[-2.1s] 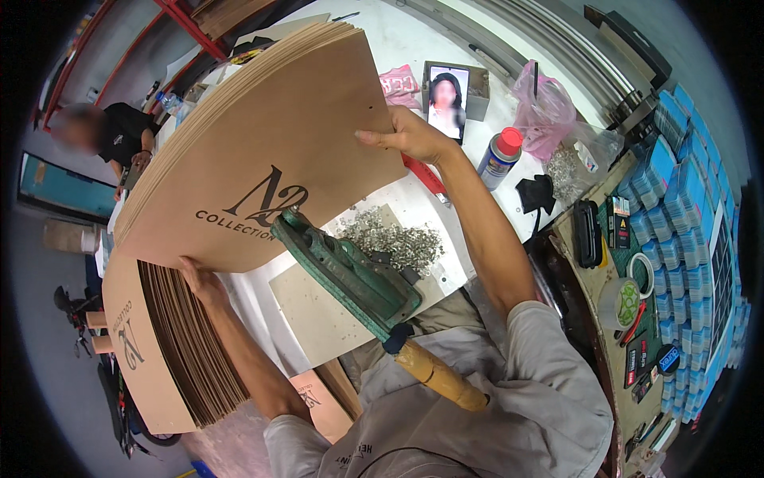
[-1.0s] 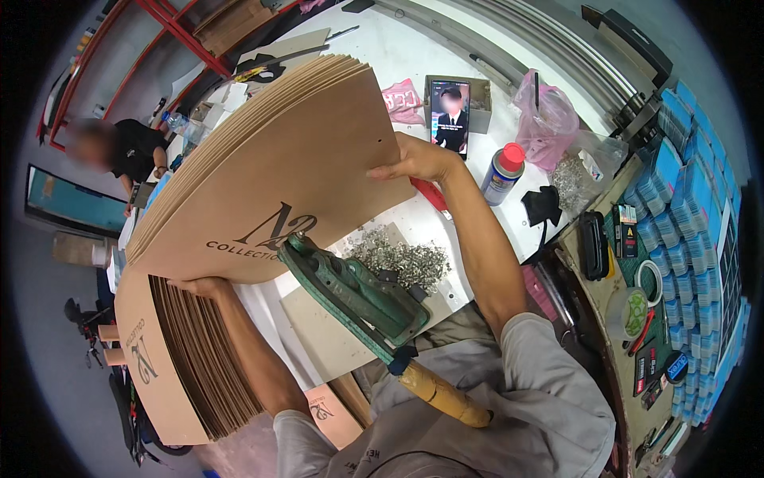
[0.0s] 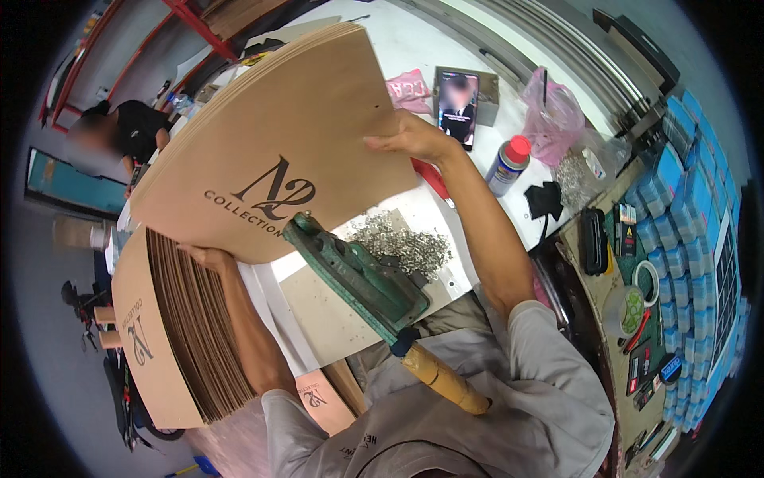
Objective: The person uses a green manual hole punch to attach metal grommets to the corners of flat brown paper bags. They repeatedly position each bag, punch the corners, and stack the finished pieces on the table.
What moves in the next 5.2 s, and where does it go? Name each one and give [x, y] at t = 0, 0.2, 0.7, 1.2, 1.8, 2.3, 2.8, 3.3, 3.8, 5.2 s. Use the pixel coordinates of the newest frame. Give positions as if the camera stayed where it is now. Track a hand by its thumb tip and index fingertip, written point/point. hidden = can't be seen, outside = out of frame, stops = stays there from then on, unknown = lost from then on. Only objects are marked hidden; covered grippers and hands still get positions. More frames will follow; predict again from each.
stack of brown paper bags: [281, 149] [271, 132] [304, 153] [305, 143] [289, 135] [289, 143] [297, 161] [317, 157] stops
left hand: [174, 243]/[176, 214] [152, 198]/[169, 188] [217, 149]/[219, 172] [250, 201]/[250, 211] [257, 180]/[266, 179] [251, 194]/[256, 193] [260, 211]/[258, 204] [267, 208]/[265, 199] stops
right hand: [364, 141]/[355, 131] [364, 110]/[353, 101] [378, 117]/[373, 112] [359, 126]/[358, 123] [319, 136]/[319, 134] [327, 237]/[322, 232] [401, 224]/[391, 214] [403, 233]/[381, 221] [383, 235]/[371, 227] [413, 233]/[407, 217]

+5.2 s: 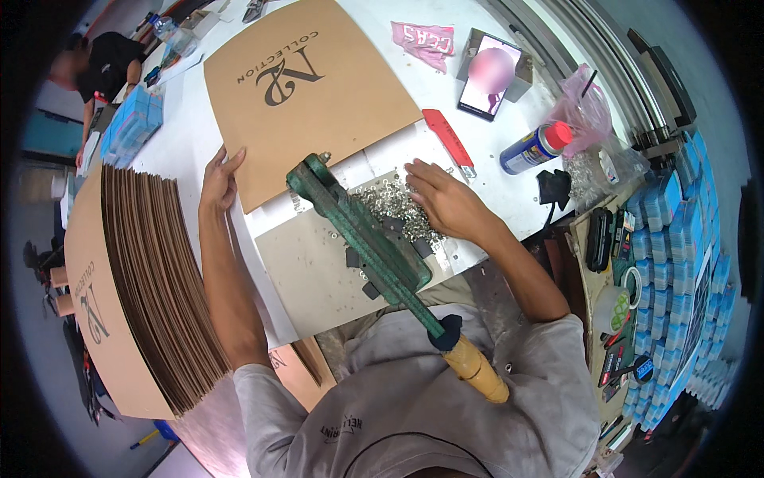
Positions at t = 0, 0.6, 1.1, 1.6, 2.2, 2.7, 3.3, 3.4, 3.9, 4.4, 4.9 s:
stack of brown paper bags: [308, 102] [304, 103] [282, 106] [286, 113] [285, 112] [286, 116] [300, 113] stops
pile of metal grommets: [402, 209] [422, 217] stops
left hand: [245, 150]/[242, 139] [227, 157]/[215, 158] [226, 167]/[229, 151] [257, 170]/[222, 163] [312, 166]/[289, 127] [327, 176]/[301, 141] [318, 171]/[295, 138] [316, 173]/[297, 138] [323, 175]/[295, 139] [314, 157]/[293, 129] [315, 157]/[292, 128]
right hand: [417, 196]/[411, 178] [400, 80]/[406, 66] [374, 91]/[380, 71] [367, 121]/[391, 72] [351, 150]/[342, 105] [347, 160]/[340, 116] [473, 171]/[469, 151] [477, 190]/[476, 171] [468, 196]/[471, 179] [470, 200]/[473, 181] [462, 203]/[469, 183]

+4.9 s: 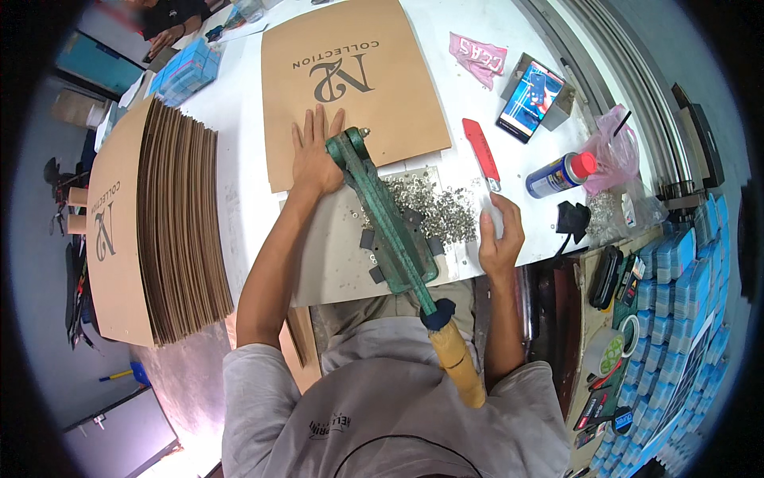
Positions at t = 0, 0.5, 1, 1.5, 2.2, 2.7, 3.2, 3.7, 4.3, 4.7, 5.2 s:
stack of brown paper bags: [349, 86] [349, 86] [349, 86] [349, 86] [342, 111] [323, 119] [331, 124] stops
pile of metal grommets: [439, 208] [439, 208] [419, 197] [417, 197] [446, 205] stops
left hand: [355, 142]/[339, 111] [356, 150]/[339, 113] [357, 145]/[341, 113] [296, 132]/[276, 105] [263, 142]/[270, 130] [253, 158]/[250, 148] [315, 186]/[301, 153] [337, 180]/[340, 146] [339, 154]/[336, 130] [352, 169]/[343, 138] [341, 163]/[344, 150]
right hand: [483, 214]/[493, 197] [479, 213]/[483, 199] [442, 218]/[437, 199] [437, 210]/[439, 201] [408, 79]/[424, 71] [388, 78]/[401, 71] [439, 179]/[437, 174] [420, 201]/[420, 182] [410, 201]/[412, 184] [412, 194]/[414, 183] [445, 159]/[424, 163]

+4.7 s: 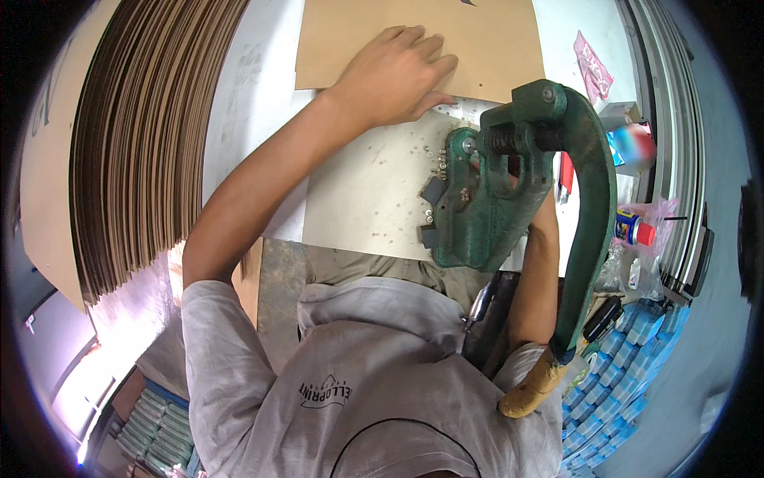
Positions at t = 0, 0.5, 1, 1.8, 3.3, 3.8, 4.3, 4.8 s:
brown paper bag: [418, 33] [412, 37] [413, 67] [412, 72] [438, 52] [461, 67] [465, 65] [456, 61]
left hand: [442, 95]/[453, 57] [446, 84]/[459, 73] [456, 145]/[466, 130] [453, 149]/[453, 131] [405, 107]/[436, 92] [454, 150]/[463, 133] [460, 154]/[462, 134] [438, 135]/[446, 114]
right hand: [489, 158]/[493, 147] [538, 144]/[513, 132] [526, 145]/[508, 133] [550, 189]/[551, 174] [473, 160]/[480, 144] [501, 144]/[503, 129] [591, 208]/[595, 180] [501, 378]/[564, 276]

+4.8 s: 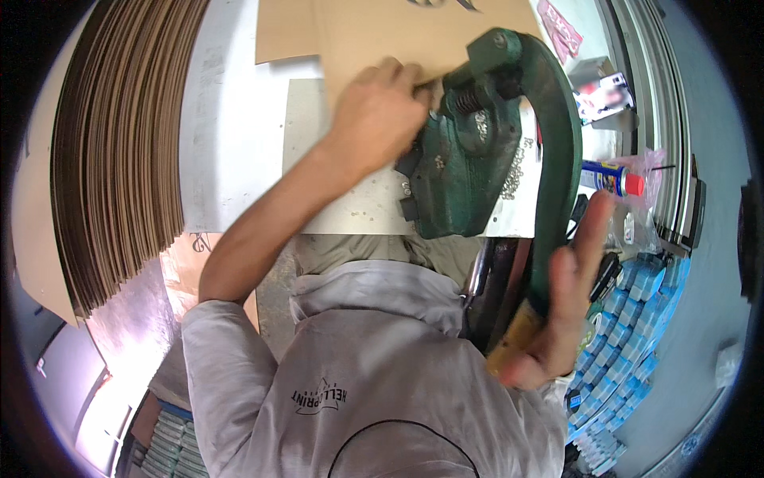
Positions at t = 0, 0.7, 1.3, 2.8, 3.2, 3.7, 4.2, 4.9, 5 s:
brown paper bag: [418, 36] [330, 3] [369, 26] [367, 59] [361, 35] [374, 27] [401, 29] [414, 31] [413, 31]
left hand: [406, 109]/[412, 87] [381, 22]/[373, 25] [369, 71]/[376, 53] [429, 125]/[431, 105] [397, 103]/[415, 81] [349, 106]/[394, 74] [371, 94]/[394, 76] [394, 97]/[411, 78] [390, 102]/[413, 77]
right hand: [498, 345]/[550, 227] [499, 135]/[504, 132] [458, 128]/[458, 112] [438, 314]/[459, 232] [540, 147]/[538, 136] [503, 134]/[507, 128] [456, 135]/[457, 124] [477, 133]/[475, 123] [479, 134]/[478, 120]

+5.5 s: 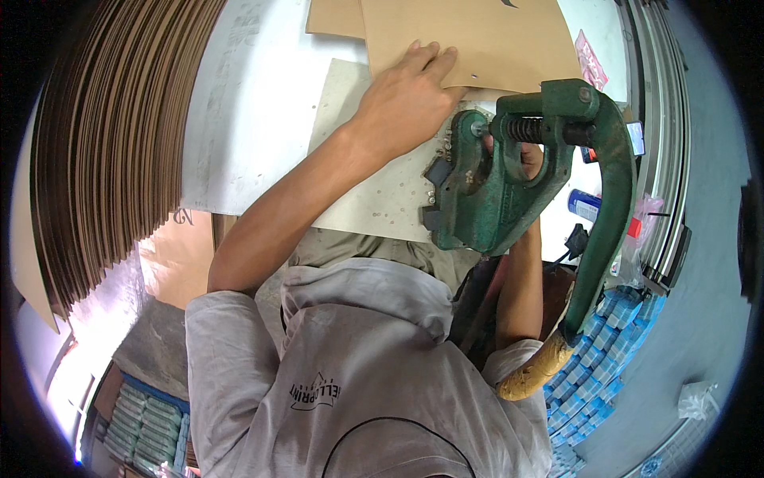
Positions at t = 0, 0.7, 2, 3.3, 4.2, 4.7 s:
brown paper bag: [468, 42] [468, 42] [469, 46] [474, 51] outside outside
left hand: [427, 101]/[458, 83] [429, 105]/[462, 86] [442, 102]/[463, 87] [464, 138]/[466, 120] outside [438, 11]/[434, 21]
right hand: [494, 146]/[496, 133] [469, 133]/[484, 126] [482, 138]/[487, 124] [511, 298]/[566, 222] [512, 166]/[516, 156] [503, 162]/[510, 148]

